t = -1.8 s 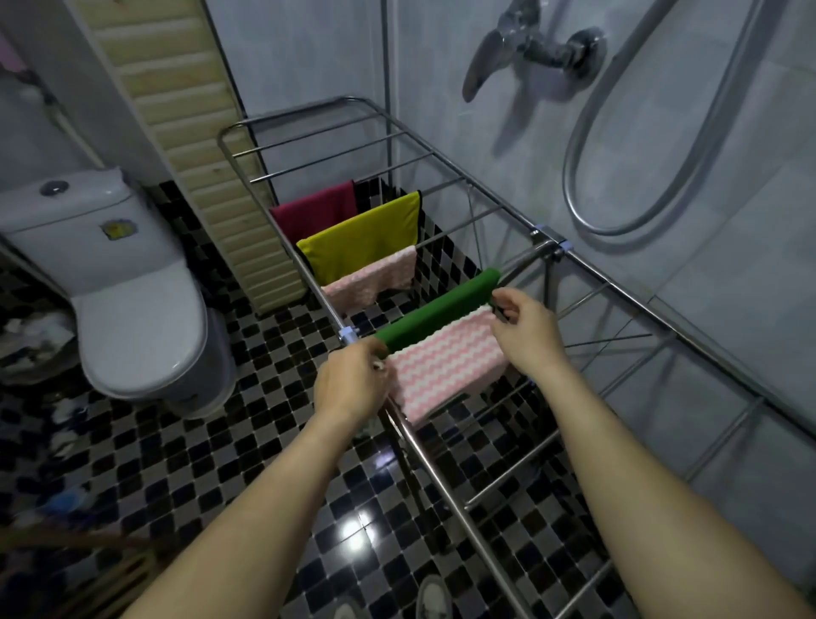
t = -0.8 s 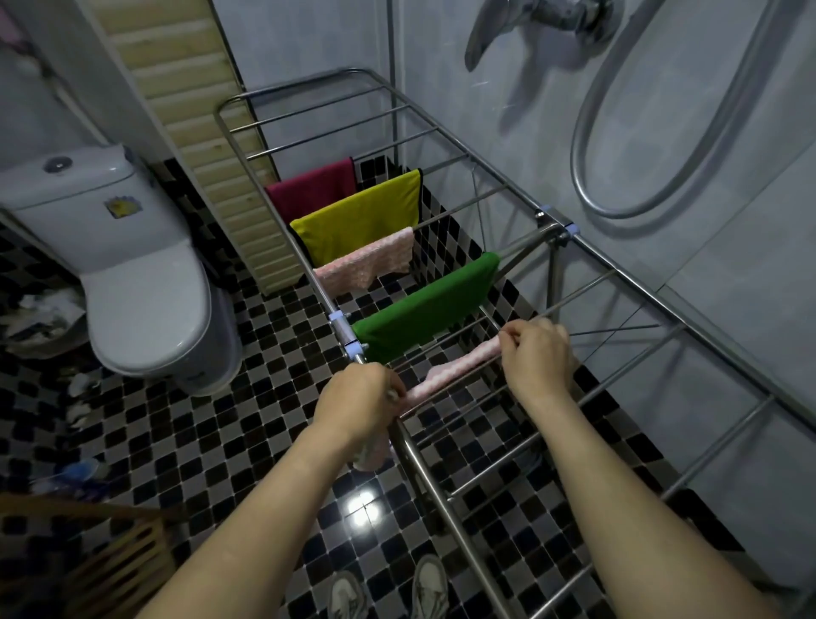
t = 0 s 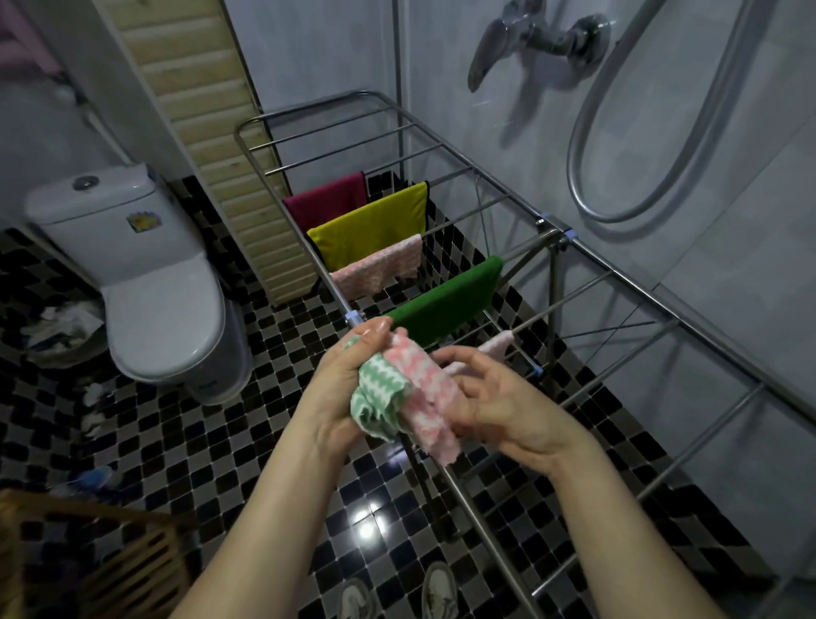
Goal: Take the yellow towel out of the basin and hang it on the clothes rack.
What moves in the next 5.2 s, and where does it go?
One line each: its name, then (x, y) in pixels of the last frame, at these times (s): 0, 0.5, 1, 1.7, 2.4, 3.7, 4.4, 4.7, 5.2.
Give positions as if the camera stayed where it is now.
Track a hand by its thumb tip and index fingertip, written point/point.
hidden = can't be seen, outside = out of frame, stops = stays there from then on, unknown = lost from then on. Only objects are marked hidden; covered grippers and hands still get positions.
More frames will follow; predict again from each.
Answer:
pink zigzag towel: (427, 396) (446, 402) (524, 387) (561, 417) (575, 537) (523, 448) (520, 446) (543, 446) (543, 446)
green zigzag towel: (379, 396) (363, 408) (445, 440) (434, 481) (484, 561) hidden hidden (436, 491) (465, 535)
left hand: (399, 328)/(396, 326) (378, 341)/(386, 337) (523, 388)/(518, 359) (526, 439)/(516, 427) (549, 467)/(556, 456) (482, 466)/(482, 458) (467, 448)/(471, 442) (455, 426)/(461, 432) (460, 516)/(455, 456)
right hand: (439, 418)/(428, 362) (460, 366)/(454, 368) (499, 328)/(498, 345) (622, 356)/(622, 353) (621, 482)/(619, 482) (572, 408)/(582, 395) (578, 393)/(580, 385) (589, 380)/(583, 372) (489, 531)/(476, 506)

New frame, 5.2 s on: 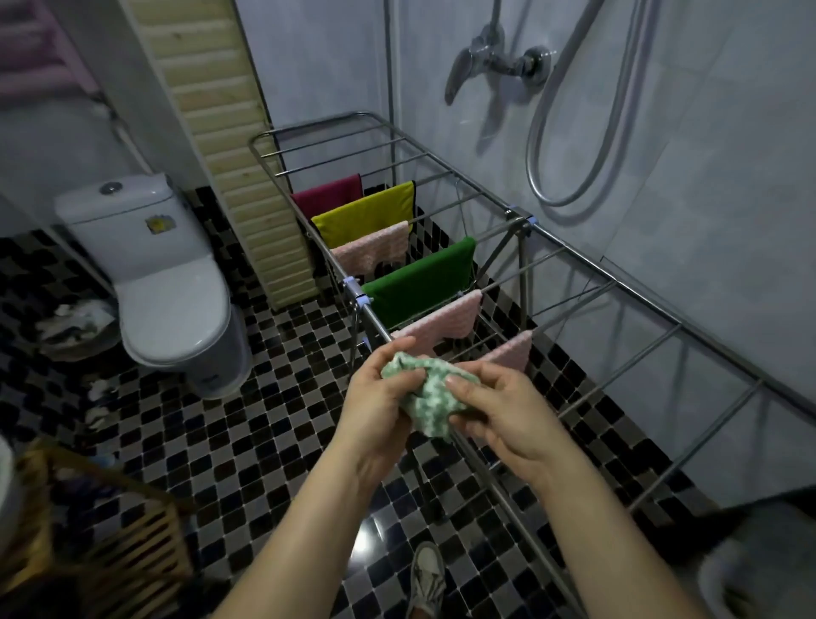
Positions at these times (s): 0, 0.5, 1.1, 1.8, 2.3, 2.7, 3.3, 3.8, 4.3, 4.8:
green zigzag towel: (430, 392) (490, 486) (576, 558) (683, 600) (698, 577) (699, 512) (627, 480) (545, 427) (567, 441) (570, 442)
left hand: (426, 378)/(424, 342) (429, 497)/(441, 466) (551, 482)/(569, 477) (631, 424)/(641, 448) (643, 424)/(647, 422) (654, 485)/(629, 449) (503, 477)/(553, 451) (488, 445)/(478, 398) (507, 460)/(510, 456) (508, 456)/(508, 451)
right hand: (445, 381)/(437, 371) (518, 413)/(507, 404) (583, 435)/(576, 421) (679, 453)/(644, 455) (645, 485)/(638, 415) (690, 427)/(675, 434) (635, 403)/(628, 398) (562, 368)/(559, 357) (578, 406)/(587, 405) (575, 410)/(565, 384)

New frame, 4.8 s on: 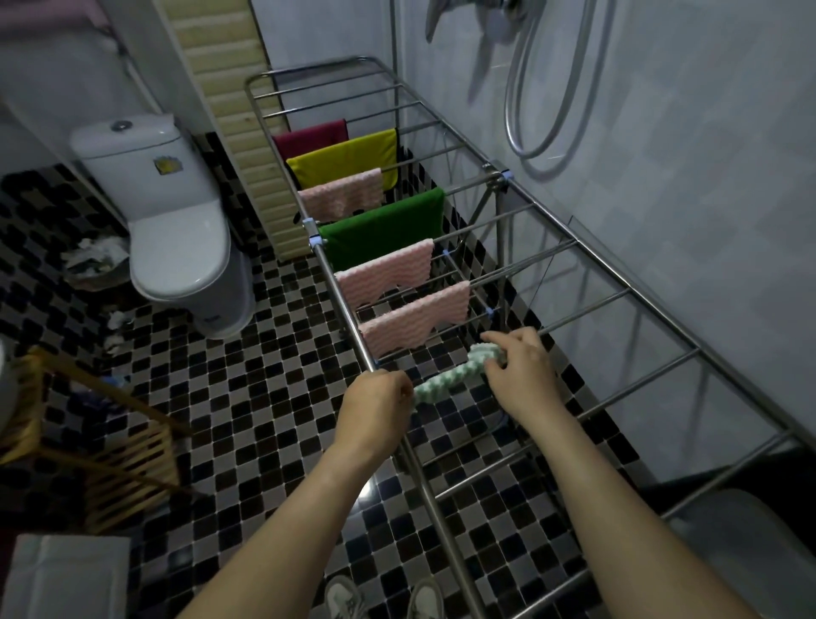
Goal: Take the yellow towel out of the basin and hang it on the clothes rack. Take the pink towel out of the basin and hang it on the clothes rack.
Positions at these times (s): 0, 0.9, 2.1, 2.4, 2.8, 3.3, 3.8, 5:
green zigzag towel: (455, 374) (440, 362) hidden hidden hidden hidden hidden hidden
left hand: (410, 387)/(413, 384) (290, 368)/(305, 358) outside outside outside outside outside outside
right hand: (488, 354)/(485, 330) (333, 323)/(320, 317) outside outside outside outside outside outside

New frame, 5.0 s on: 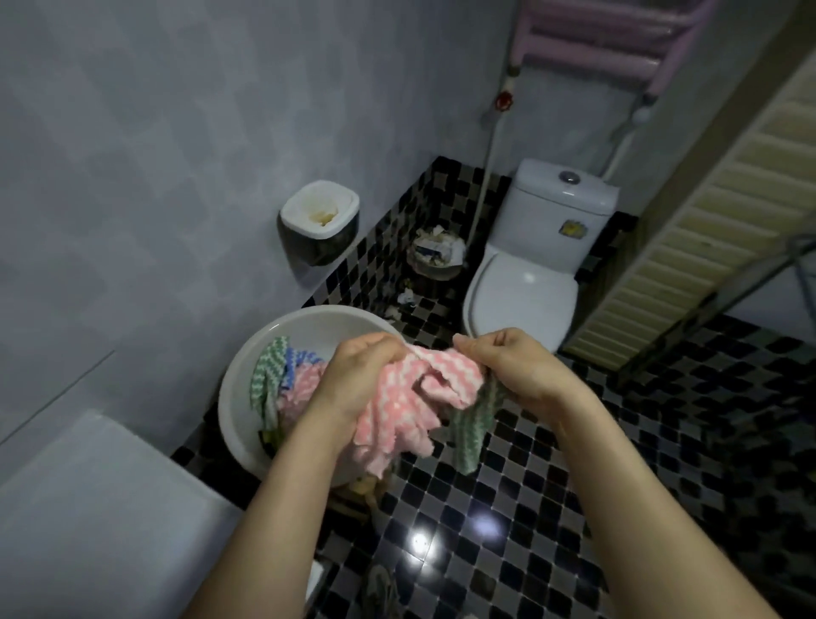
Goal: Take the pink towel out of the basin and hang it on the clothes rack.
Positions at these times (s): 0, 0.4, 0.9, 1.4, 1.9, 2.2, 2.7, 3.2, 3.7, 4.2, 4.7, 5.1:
pink zigzag towel: (427, 389) (598, 478) outside outside outside outside outside outside outside outside outside outside
pink zigzag towel: (380, 440) (521, 534) outside outside (798, 349) (800, 282) outside outside outside outside (813, 324) (813, 335)
green zigzag towel: (473, 428) (652, 499) outside outside outside outside outside outside outside outside outside outside
left hand: (408, 351)/(408, 368) (581, 436)/(592, 449) outside outside outside outside outside outside outside outside outside outside
right hand: (448, 340)/(450, 376) (643, 390)/(626, 436) outside outside outside outside outside outside outside outside outside outside

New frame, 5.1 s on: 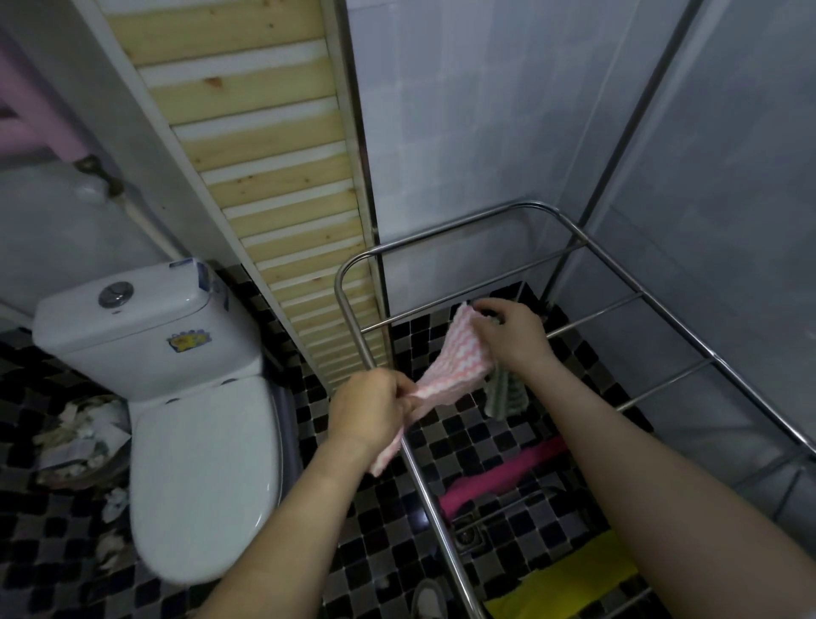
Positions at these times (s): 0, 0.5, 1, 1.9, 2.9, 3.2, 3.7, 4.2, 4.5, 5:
pink zigzag towel: (455, 364) (454, 382) (458, 377) stops
pink zigzag towel: (386, 453) (386, 450) (357, 439) (71, 512) (50, 418) (325, 307) (418, 303) (412, 298) (420, 299) (421, 301)
green zigzag towel: (505, 392) (542, 407) (539, 403) (161, 597) (249, 512) (480, 357) (508, 325) (501, 322) (509, 331) (504, 334)
left hand: (418, 393)/(419, 385) (411, 383)/(416, 381) (382, 362)/(383, 364) (125, 395)/(173, 378) (28, 210)/(52, 253) (262, 253)/(275, 271) (356, 276)/(364, 286) (355, 278)/(350, 270) (375, 317)/(381, 310) (367, 322)/(380, 313)
right hand: (474, 314)/(476, 303) (498, 350)/(493, 353) (498, 320)/(500, 332) (190, 371)/(196, 401) (265, 350)/(266, 354) (448, 261)/(441, 269) (497, 255)/(498, 263) (464, 244)/(470, 250) (471, 290)/(495, 297) (472, 290)/(481, 301)

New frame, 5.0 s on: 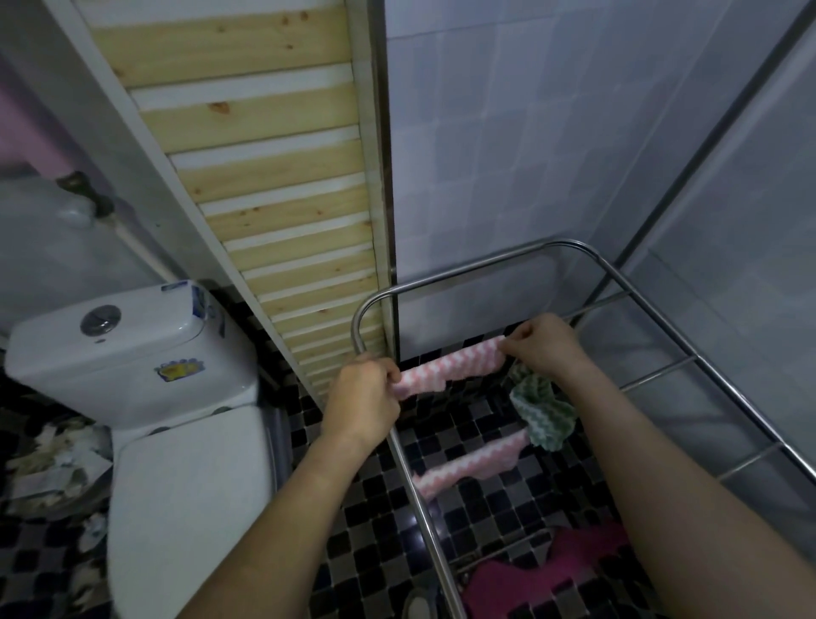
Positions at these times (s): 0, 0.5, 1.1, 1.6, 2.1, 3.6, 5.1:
pink zigzag towel: (449, 366) (428, 380) stops
green zigzag towel: (543, 408) (562, 392) (605, 305) (569, 314) (555, 335) (549, 324) (549, 324)
left hand: (384, 384)/(399, 373) (570, 349)/(556, 330) (576, 279)/(585, 268) (531, 289)/(533, 286) (524, 327)/(522, 326) (471, 459)/(464, 433) outside
right hand: (501, 346)/(511, 358) (550, 294)/(556, 300) (673, 306)/(688, 292) (628, 268)/(630, 262) (604, 309)/(604, 316) (526, 389)/(521, 382) outside

